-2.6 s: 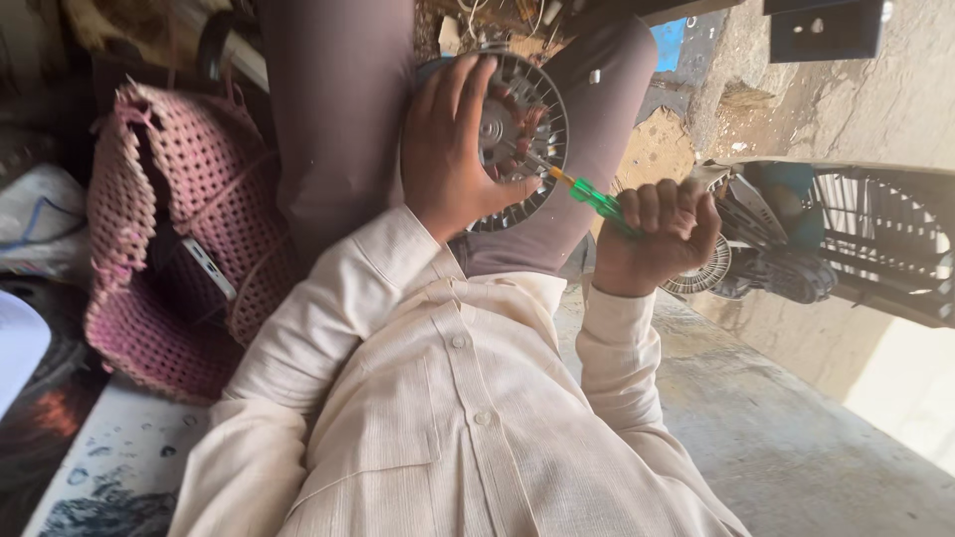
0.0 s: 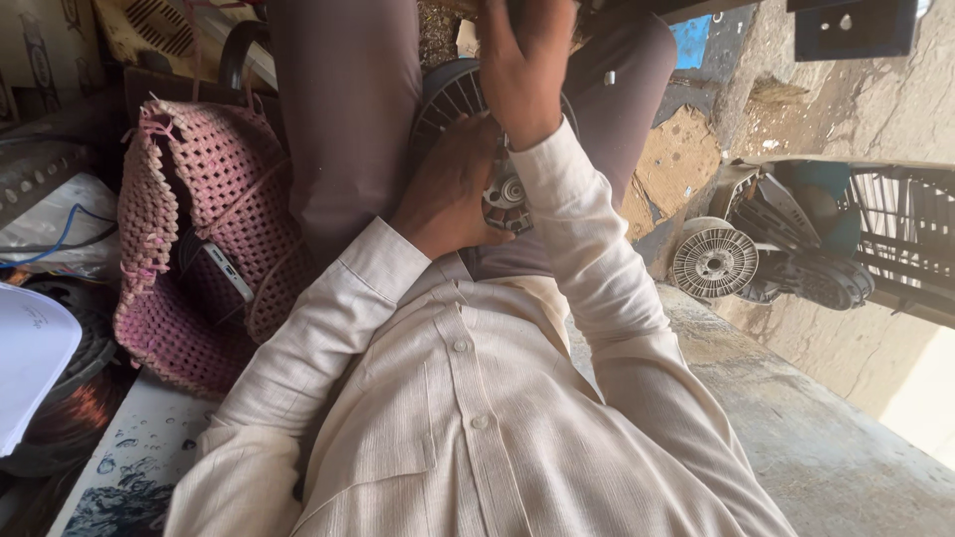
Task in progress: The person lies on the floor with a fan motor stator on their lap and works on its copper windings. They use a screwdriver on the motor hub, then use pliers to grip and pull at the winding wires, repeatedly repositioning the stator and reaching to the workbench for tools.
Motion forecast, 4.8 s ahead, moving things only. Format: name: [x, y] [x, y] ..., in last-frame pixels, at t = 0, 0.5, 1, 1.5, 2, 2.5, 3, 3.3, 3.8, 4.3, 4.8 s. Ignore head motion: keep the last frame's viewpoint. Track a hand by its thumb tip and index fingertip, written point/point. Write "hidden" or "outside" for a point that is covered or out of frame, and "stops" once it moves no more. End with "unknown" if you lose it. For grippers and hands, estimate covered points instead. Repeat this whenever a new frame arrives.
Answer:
fan motor stator with copper windings: [509, 189] [505, 204] [527, 161] [547, 136] [548, 137] [545, 133] [552, 128] [537, 130] [523, 123] [514, 140] [521, 134]
green-handled screwdriver: hidden [547, 71] [617, 110] [660, 135] [623, 100] [587, 144] [610, 160] [571, 170] [539, 164] [534, 177] [609, 168]
left hand: [512, 239]/[512, 118] [510, 232]/[521, 136] [538, 224]/[516, 93] [531, 115]/[526, 94] [545, 110]/[524, 99] [542, 98]/[526, 97] [559, 195]/[562, 56] [546, 187]/[545, 49] [565, 31]/outside [552, 29]/[544, 27] [527, 209]/[521, 89]

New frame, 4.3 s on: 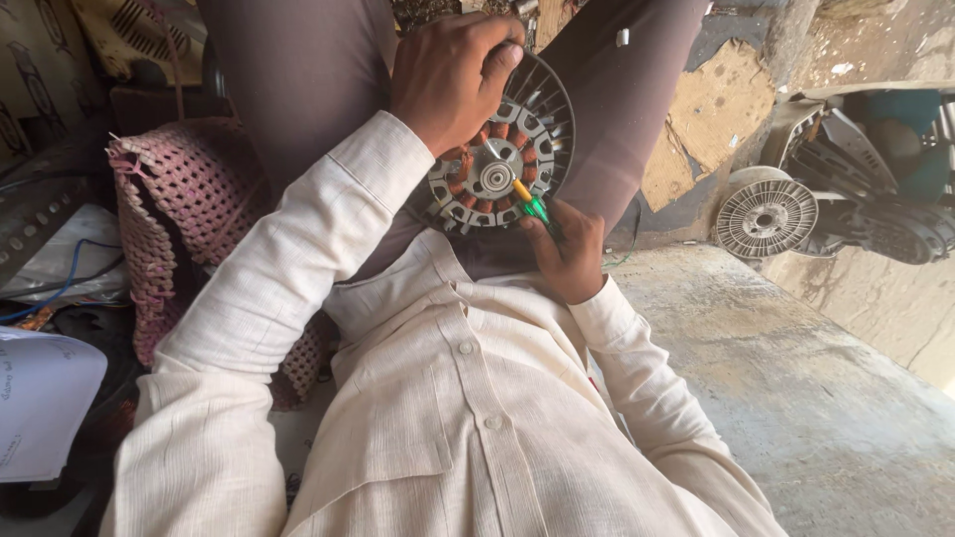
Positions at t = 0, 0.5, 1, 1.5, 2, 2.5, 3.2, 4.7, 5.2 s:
fan motor stator with copper windings: [495, 172] [500, 166] [502, 168] [536, 151] [465, 171] [475, 189] [454, 182] [462, 191] [490, 175]
green-handled screwdriver: [527, 198] [609, 191] [621, 198] [649, 163] [704, 178] [584, 233] [639, 173] [559, 174] [592, 154]
left hand: [529, 41]/[520, 36] [517, 242]/[493, 122] [447, 204]/[549, 124] [529, 210]/[563, 84] [402, 227]/[461, 59] [416, 230]/[477, 92] [358, 160]/[488, 113] [371, 137]/[487, 118] [380, 88]/[410, 4]
right hand: [523, 215]/[542, 227] [617, 214]/[631, 195] [636, 218]/[642, 194] [663, 191]/[672, 168] [669, 210]/[658, 196] [528, 253]/[545, 210] [645, 201]/[625, 169] [485, 266]/[504, 210] [495, 200]/[506, 172]

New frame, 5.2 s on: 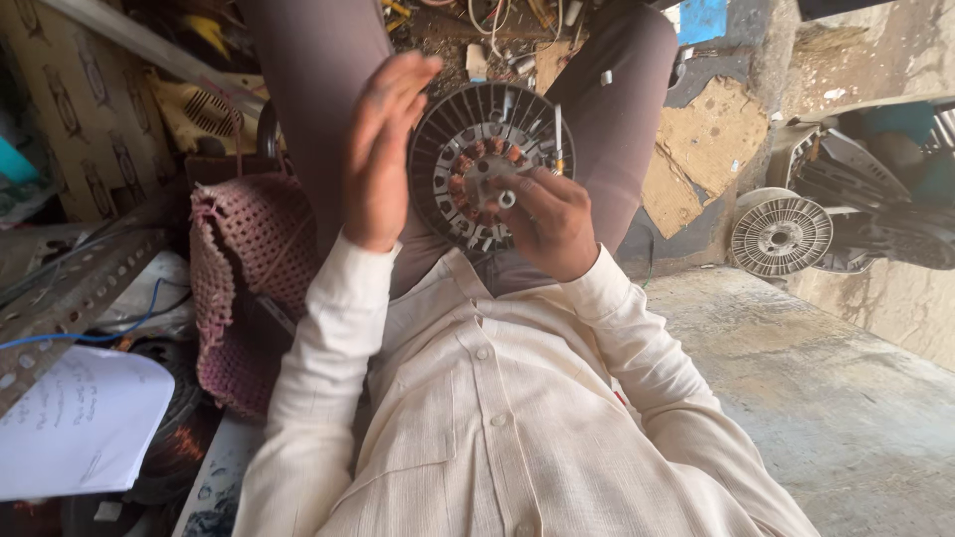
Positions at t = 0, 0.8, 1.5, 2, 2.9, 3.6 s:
fan motor stator with copper windings: [483, 185] [488, 211] [488, 189] [508, 196] [502, 209] [490, 204]
green-handled screwdriver: [560, 161] [556, 192] [614, 206] [597, 206] [550, 184] [541, 182]
left hand: [397, 122]/[416, 69] [487, 144]/[469, 118] [507, 226]/[497, 202] [532, 206]/[531, 170] [503, 224]/[504, 189] [482, 256]/[508, 158]
right hand: [490, 206]/[495, 181] [574, 227]/[570, 186] [618, 209]/[604, 188] [608, 208]/[597, 210] [562, 193]/[575, 191] [543, 204]/[564, 185]

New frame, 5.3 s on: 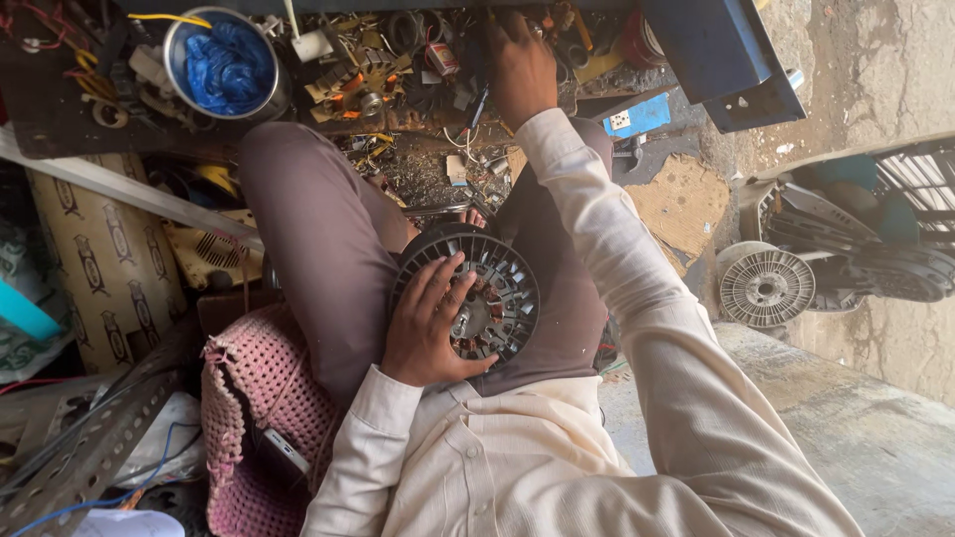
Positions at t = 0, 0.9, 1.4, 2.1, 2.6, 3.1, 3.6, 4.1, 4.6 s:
fan motor stator with copper windings: [480, 313] [475, 315] [467, 312] [458, 335] [475, 352] [478, 341] [478, 341] [483, 337] [475, 341]
needle-nose pliers: hidden hidden hidden [565, 186] [551, 405] [563, 392] [582, 371] [571, 345] [570, 343]
left hand: [495, 352]/[472, 272] [492, 355]/[471, 276] [484, 353]/[464, 274] [471, 392]/[439, 305] [541, 408]/[535, 372] [554, 395]/[547, 378] [527, 403]/[498, 376] [475, 372]/[478, 299] [468, 380]/[475, 303]
right hand: [475, 29]/outside [476, 82]/[491, 36] unknown

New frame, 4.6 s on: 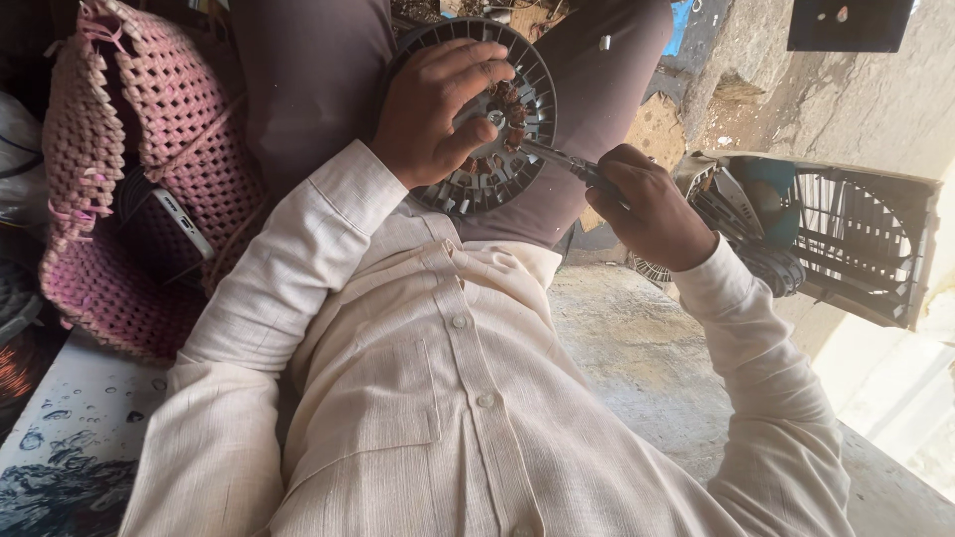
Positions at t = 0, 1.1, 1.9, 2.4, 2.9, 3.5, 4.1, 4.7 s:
fan motor stator with copper windings: [489, 119] [491, 123] [489, 123] [491, 130] [482, 141] stops
needle-nose pliers: [582, 169] [584, 172] [565, 155] [558, 157] [549, 167] [583, 171] [551, 155] [573, 163]
left hand: [502, 133]/[513, 65] [494, 140]/[507, 69] [494, 140]/[505, 66] [504, 146]/[510, 67] [510, 150]/[509, 67] [519, 142]/[543, 69] [523, 144]/[542, 68] [530, 142]/[544, 69]
right hand: [594, 197]/[607, 198] [592, 200]/[600, 197] [576, 193]/[587, 154] [601, 206]/[588, 167] [585, 205]/[576, 177] [616, 213]/[606, 184] [589, 186]/[580, 160] [607, 207]/[599, 171]

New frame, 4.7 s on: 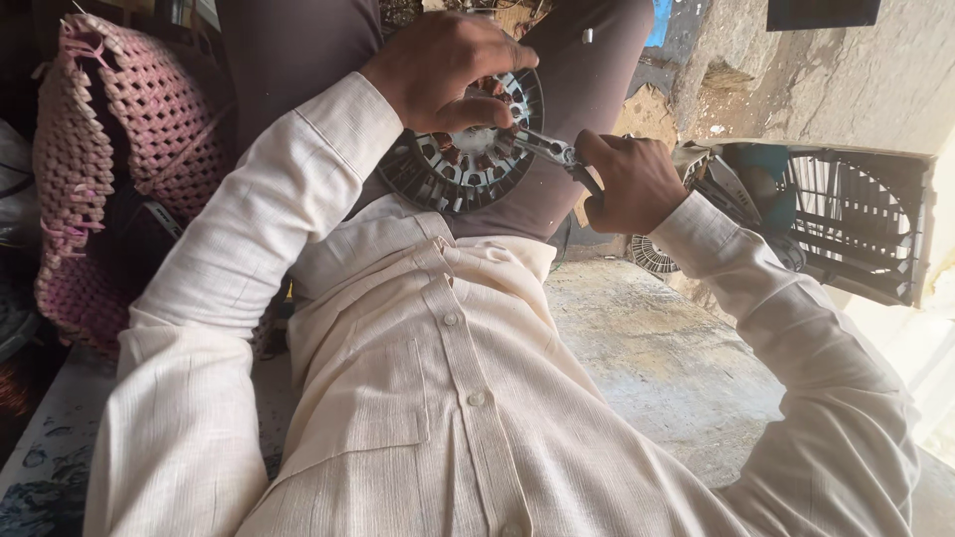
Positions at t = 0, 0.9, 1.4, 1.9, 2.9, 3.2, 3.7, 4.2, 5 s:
fan motor stator with copper windings: [475, 131] [489, 131] [487, 123] [484, 119] [481, 131] [483, 125] [485, 119] [491, 120] [477, 125]
needle-nose pliers: [564, 154] [563, 159] [545, 154] [543, 163] [562, 158] [547, 165] [550, 138] [572, 151] [518, 221]
left hand: [517, 130]/[528, 60] [519, 127]/[521, 52] [531, 124]/[529, 50] [515, 118]/[518, 55] [535, 130]/[533, 65] [532, 139]/[530, 68] [517, 108]/[521, 49] [523, 108]/[518, 23] [511, 218]/[519, 185]
right hand: [601, 195]/[590, 160] [599, 203]/[590, 162] [575, 191]/[570, 156] [567, 208]/[556, 188] [594, 193]/[586, 162] [573, 206]/[568, 172] [578, 146]/[574, 138] [575, 197]/[571, 184] [539, 283]/[498, 246]

